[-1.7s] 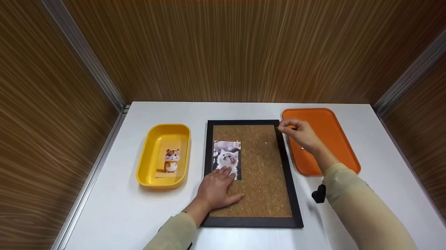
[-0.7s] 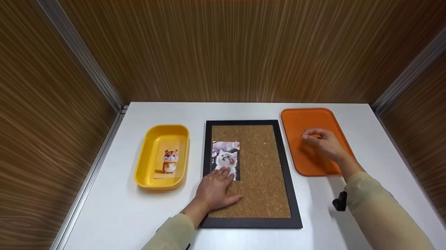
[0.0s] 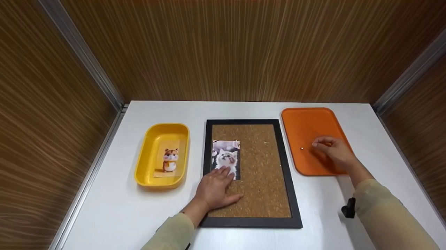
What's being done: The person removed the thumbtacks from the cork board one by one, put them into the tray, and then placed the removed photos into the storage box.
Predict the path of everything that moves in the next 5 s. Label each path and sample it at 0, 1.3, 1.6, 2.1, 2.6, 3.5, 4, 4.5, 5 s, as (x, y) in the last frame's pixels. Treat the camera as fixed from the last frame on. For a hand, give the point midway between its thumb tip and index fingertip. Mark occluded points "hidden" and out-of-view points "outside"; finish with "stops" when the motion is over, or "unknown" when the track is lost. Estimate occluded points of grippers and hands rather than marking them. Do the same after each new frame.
right hand: (317, 142) (316, 146) (315, 147) (316, 146) (318, 136) (287, 123) (263, 130) (251, 134) (246, 138)

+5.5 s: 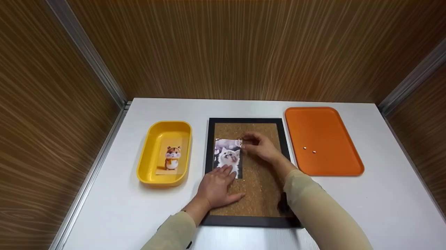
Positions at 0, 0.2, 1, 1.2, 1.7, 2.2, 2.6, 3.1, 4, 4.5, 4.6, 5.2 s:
white kitten photo: (229, 158) (229, 158) (229, 158) (228, 158) (228, 158) (228, 157) (228, 157) (228, 157) (229, 157) (231, 155) (232, 154) (235, 148)
right hand: (247, 139) (247, 140) (245, 140) (245, 139) (243, 137) (243, 143) (243, 146) (245, 151) (244, 155) (246, 152) (247, 151) (251, 146)

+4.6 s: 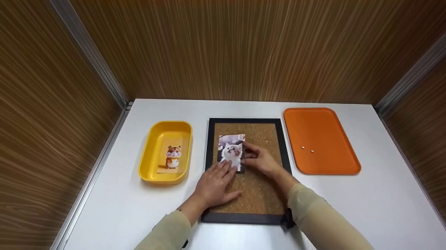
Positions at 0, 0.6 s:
left hand: (241, 178) (212, 159)

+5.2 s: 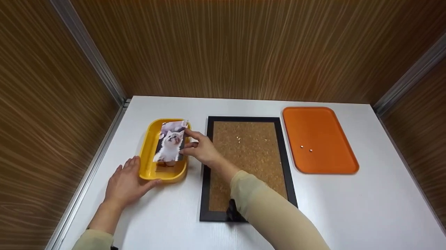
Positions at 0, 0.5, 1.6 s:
right hand: (187, 138) (182, 141) (177, 143)

